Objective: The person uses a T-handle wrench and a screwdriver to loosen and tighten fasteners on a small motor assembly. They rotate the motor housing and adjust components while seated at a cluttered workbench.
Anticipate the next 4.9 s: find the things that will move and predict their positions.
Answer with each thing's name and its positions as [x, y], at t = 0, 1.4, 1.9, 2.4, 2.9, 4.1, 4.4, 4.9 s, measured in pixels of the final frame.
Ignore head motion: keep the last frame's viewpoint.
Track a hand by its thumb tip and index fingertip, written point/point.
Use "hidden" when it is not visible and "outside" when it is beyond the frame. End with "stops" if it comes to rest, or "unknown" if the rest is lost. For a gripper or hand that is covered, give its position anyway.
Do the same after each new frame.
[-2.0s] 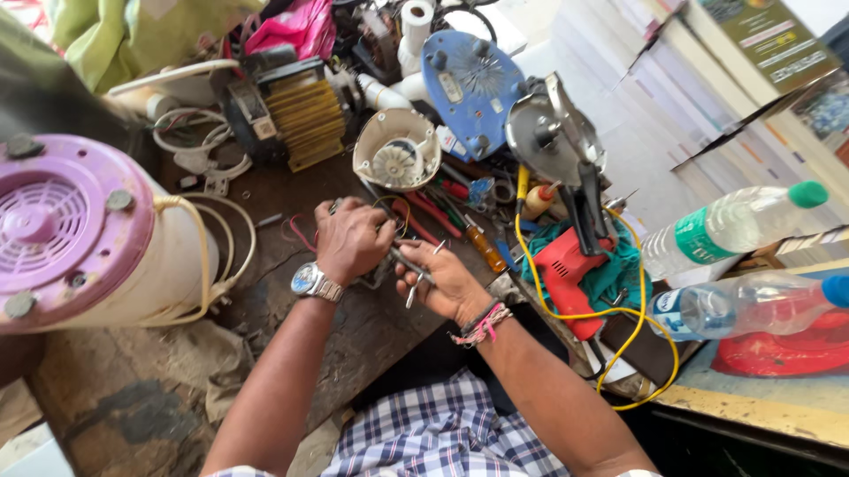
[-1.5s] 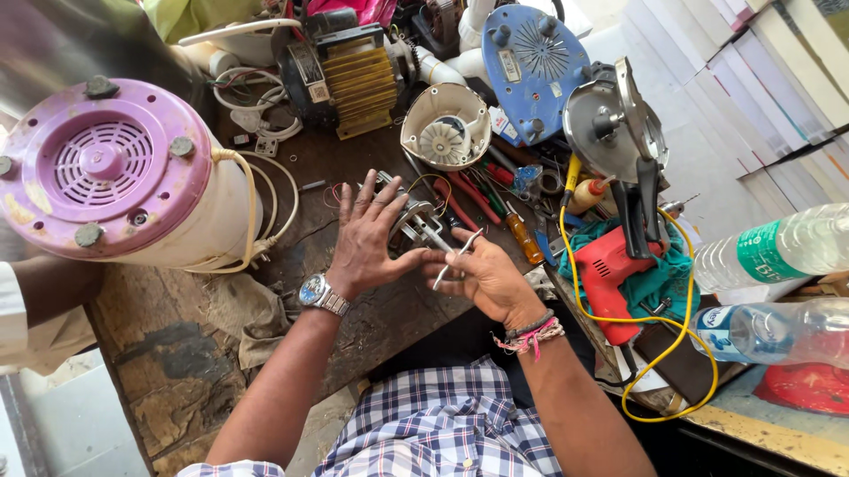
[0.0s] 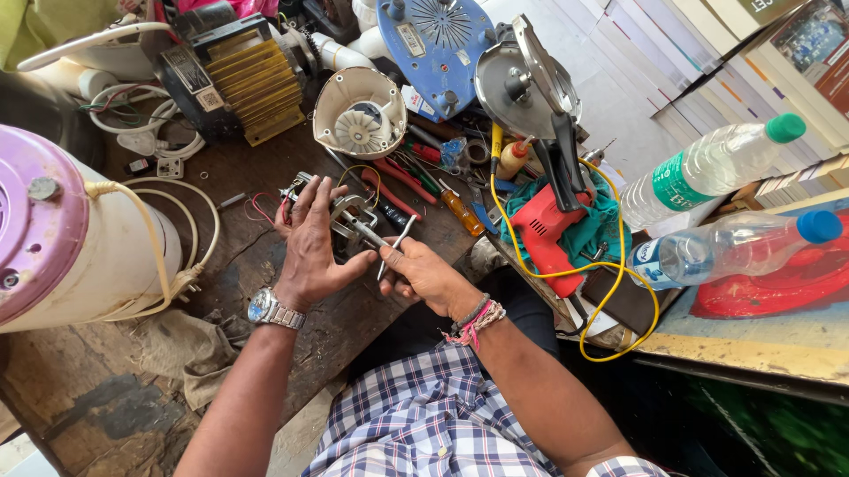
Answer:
red and green handled screwdriver: hidden hidden hidden [444, 146] [472, 180] [425, 144] [419, 142] [417, 141]
left hand: [371, 259]/[327, 178] [397, 258]/[333, 198] [397, 260]/[344, 199] [399, 260]/[346, 200] [399, 255]/[331, 196] stops
right hand: [387, 248]/[376, 250] [453, 205]/[430, 211] [440, 156]/[433, 142] [448, 168]/[453, 159] [489, 191]/[500, 180] [430, 129]/[450, 84] [422, 128]/[441, 79] [421, 127]/[440, 79]

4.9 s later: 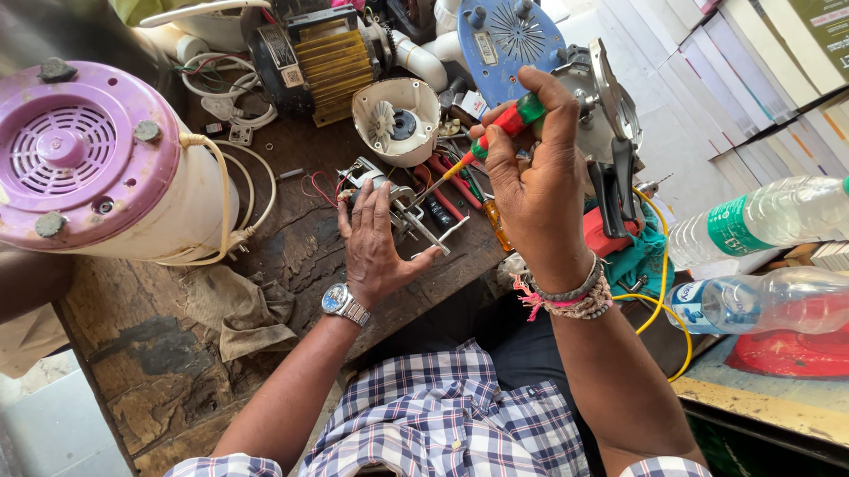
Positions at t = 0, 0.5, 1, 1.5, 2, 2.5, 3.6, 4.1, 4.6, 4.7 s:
steel T-handle wrench: [432, 238] [432, 238] [432, 238] [450, 215] [464, 195] [480, 174] [470, 144] [488, 176] [423, 216] [423, 216]
red and green handled screwdriver: [488, 140] [416, 121] [388, 103] [357, 137] [356, 250] [411, 277] [431, 268] stops
left hand: [438, 252]/[385, 184] [436, 252]/[383, 183] [439, 248]/[387, 181] [421, 248]/[410, 187] [437, 239]/[415, 173] [422, 228]/[408, 169] [414, 225]/[397, 166] stops
right hand: [494, 128]/[523, 84] [401, 125]/[409, 63] [364, 114]/[362, 108] [323, 119]/[341, 153] [267, 298]/[308, 291] [355, 340]/[374, 331] [477, 170]/[478, 171] [485, 189]/[492, 160] [422, 216]/[416, 213] [422, 214]/[416, 214]

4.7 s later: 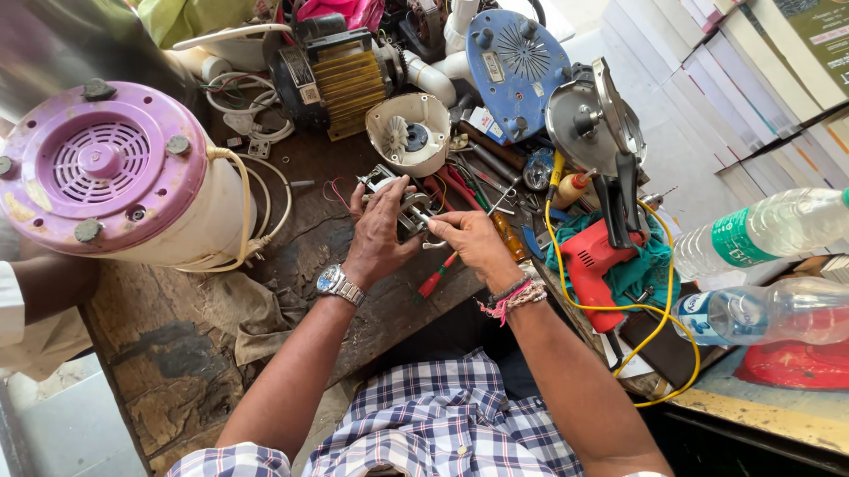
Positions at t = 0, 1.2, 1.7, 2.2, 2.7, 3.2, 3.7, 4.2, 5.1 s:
steel T-handle wrench: [432, 227] [434, 243] [443, 233] [449, 237] [444, 241] [440, 230] [455, 234] [448, 240] [450, 232]
left hand: [422, 237]/[404, 176] [424, 234]/[426, 208] stops
right hand: [431, 225]/[425, 224] [430, 259]/[432, 237] [442, 265]/[433, 235] [480, 214]/[465, 221] [470, 219]/[450, 228] [443, 240]/[431, 221] [446, 241]/[437, 230] [459, 243]/[511, 204] [438, 242]/[441, 224]

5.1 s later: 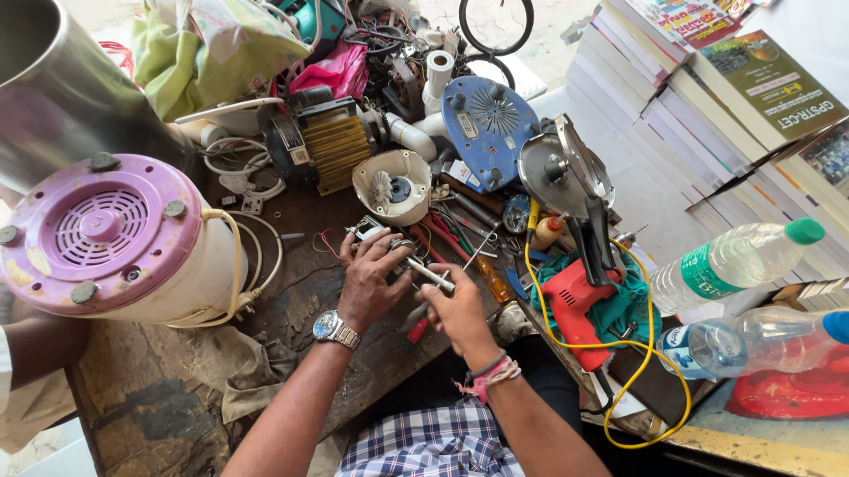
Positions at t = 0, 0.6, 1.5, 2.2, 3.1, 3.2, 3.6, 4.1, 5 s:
steel T-handle wrench: [435, 277] [435, 279] [434, 280] [434, 282] [430, 276] [437, 280] [423, 270] [458, 285] [484, 297]
left hand: [412, 274]/[410, 251] [413, 275]/[411, 252] [414, 275]/[411, 253] [413, 273]/[411, 253] [413, 272]/[411, 251] [413, 271]/[411, 251] [413, 274]/[409, 249] [414, 275]/[387, 221] [409, 276]/[388, 221]
right hand: [424, 287]/[428, 270] [428, 287]/[431, 269] [449, 302]/[441, 271] [431, 305]/[454, 270] [449, 287]/[423, 274] [448, 291]/[467, 252] [431, 284]/[427, 266] [452, 316]/[448, 295] [400, 254]/[408, 253]

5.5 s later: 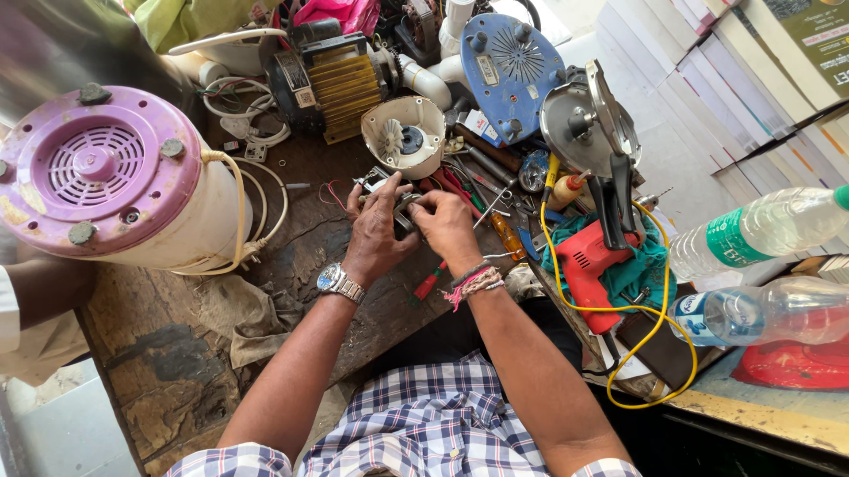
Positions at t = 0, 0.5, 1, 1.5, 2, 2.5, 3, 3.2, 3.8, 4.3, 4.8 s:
small metal motor assembly: [391, 201] [391, 201] [396, 201] [398, 202] [393, 204] [393, 204] [399, 207] [398, 223] stops
steel T-handle wrench: [494, 256] [494, 256] [467, 246] [486, 233] [440, 233] [449, 233] [464, 249] [465, 247] [466, 251] [457, 240] [431, 206]
left hand: [417, 232]/[398, 171] [415, 233]/[398, 172] [424, 235]/[399, 173] [423, 232]/[401, 174] [422, 231]/[409, 179] [424, 235]/[423, 198] [426, 225]/[419, 201] [411, 210]/[415, 204] [411, 210]/[417, 212] [419, 213]/[421, 207] [418, 215]/[422, 206]
right hand: [409, 206]/[414, 207] [410, 211]/[414, 210] [470, 274]/[468, 244] [494, 240]/[494, 232] [458, 236]/[447, 231] [459, 251]/[440, 238] [466, 262]/[458, 254] [471, 268]/[460, 254] [470, 268]/[461, 256] [466, 261]/[457, 248] [437, 227]/[428, 213]

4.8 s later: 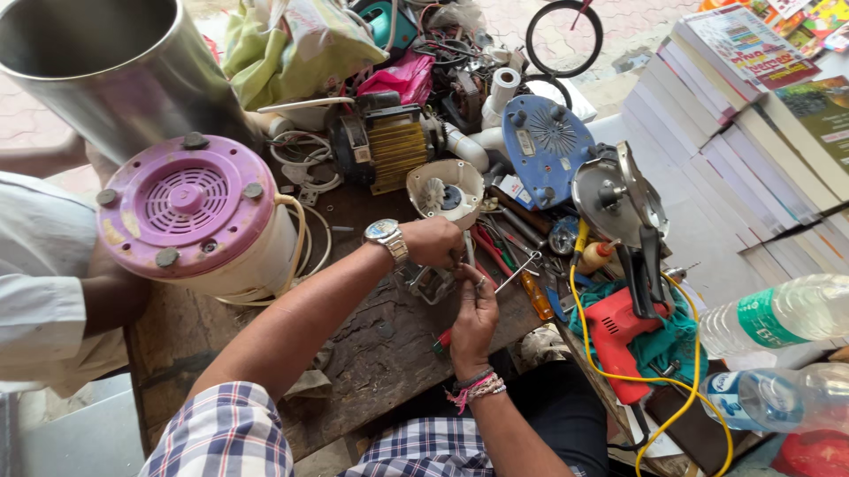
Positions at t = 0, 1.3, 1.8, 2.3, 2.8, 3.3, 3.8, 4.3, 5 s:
small metal motor assembly: [430, 273] [429, 261] [432, 255] [431, 256] [431, 255] [436, 259] [437, 278] stops
steel T-handle wrench: [470, 260] [469, 261] [477, 287] [475, 294] [479, 293] [499, 293] stops
left hand: [450, 267]/[454, 259] [457, 275]/[458, 258] [450, 293]/[446, 228] [449, 292]/[453, 237] [452, 294]/[459, 250] [456, 294]/[456, 245] [446, 258]/[446, 259] [448, 267]/[459, 261] [445, 259]/[448, 260]
right hand: [469, 280]/[461, 266] [468, 283]/[461, 271] [488, 291]/[479, 282] [491, 294]/[472, 290] [481, 307]/[472, 305] [501, 314]/[492, 299] stops

